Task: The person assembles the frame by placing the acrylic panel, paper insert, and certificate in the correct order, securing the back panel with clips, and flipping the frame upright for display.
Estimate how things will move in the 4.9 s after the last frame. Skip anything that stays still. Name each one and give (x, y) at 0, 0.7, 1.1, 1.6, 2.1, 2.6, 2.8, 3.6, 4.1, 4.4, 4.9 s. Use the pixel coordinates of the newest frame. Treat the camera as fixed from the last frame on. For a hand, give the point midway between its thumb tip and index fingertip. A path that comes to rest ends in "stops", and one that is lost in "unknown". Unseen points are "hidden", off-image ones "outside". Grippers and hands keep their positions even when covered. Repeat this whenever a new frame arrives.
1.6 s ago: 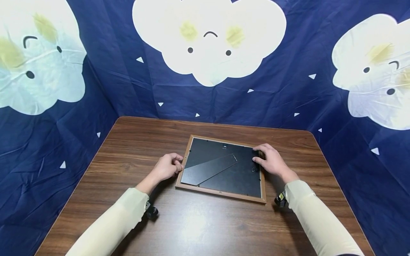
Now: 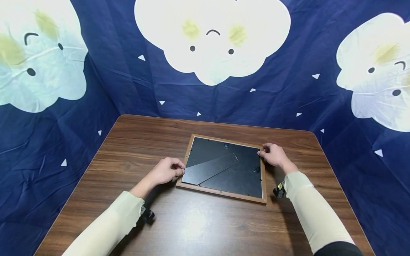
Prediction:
wooden picture frame with black kickstand: (224, 168) (224, 168) (223, 167) (224, 167) (224, 166) (225, 163) (225, 161) (227, 154) (229, 150) (229, 146) (228, 141)
right hand: (256, 149) (256, 149) (257, 147) (259, 146) (260, 144) (262, 140) (263, 138) (268, 131) (272, 127) (272, 126) (274, 125)

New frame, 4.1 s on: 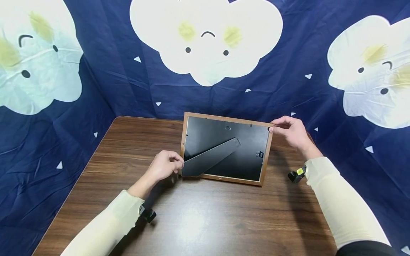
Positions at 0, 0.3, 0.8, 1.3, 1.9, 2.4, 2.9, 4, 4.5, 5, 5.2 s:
wooden picture frame with black kickstand: (226, 149) (226, 146) (225, 141) (224, 136) (223, 133) (221, 131) stops
left hand: (176, 166) (176, 166) (176, 167) (178, 170) (182, 174) (184, 179) (188, 182) (186, 171) (178, 150) (169, 129) (164, 124)

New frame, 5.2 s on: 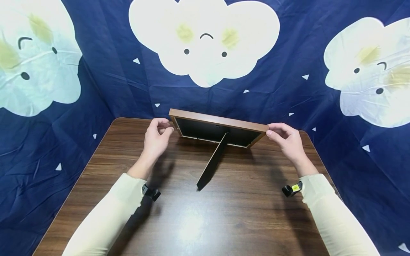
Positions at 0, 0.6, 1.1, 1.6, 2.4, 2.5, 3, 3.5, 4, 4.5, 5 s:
wooden picture frame with black kickstand: (217, 130) (217, 130) (217, 132) (216, 133) (215, 135) (215, 135) (214, 136) (214, 137) stops
left hand: (164, 125) (166, 119) (165, 117) (166, 116) (169, 113) (169, 113) (170, 111) (174, 113) (180, 118) (189, 123) (196, 127)
right hand: (263, 130) (263, 132) (261, 137) (259, 144) (254, 153) (253, 153) (250, 157) (245, 161) (241, 165) (236, 166) (232, 169)

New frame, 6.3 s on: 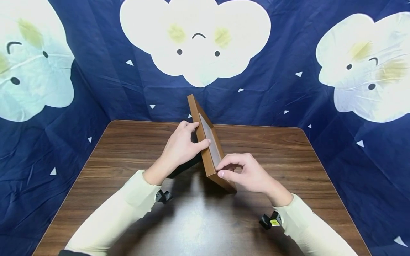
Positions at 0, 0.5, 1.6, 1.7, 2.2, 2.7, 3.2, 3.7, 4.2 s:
wooden picture frame with black kickstand: (211, 144) (211, 144) (212, 150) stops
left hand: (198, 132) (197, 132) (201, 143) (200, 143) (199, 143) (197, 145) (195, 145) (190, 142) (187, 138)
right hand: (213, 173) (214, 171) (203, 140) (201, 139) (202, 134) (206, 130) (212, 123) (218, 118) (226, 115)

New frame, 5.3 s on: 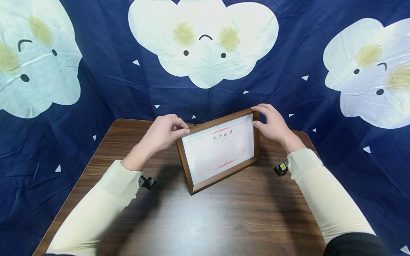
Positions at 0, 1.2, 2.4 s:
left hand: (183, 132) (175, 121) (176, 116)
right hand: (248, 115) (261, 119) (264, 121)

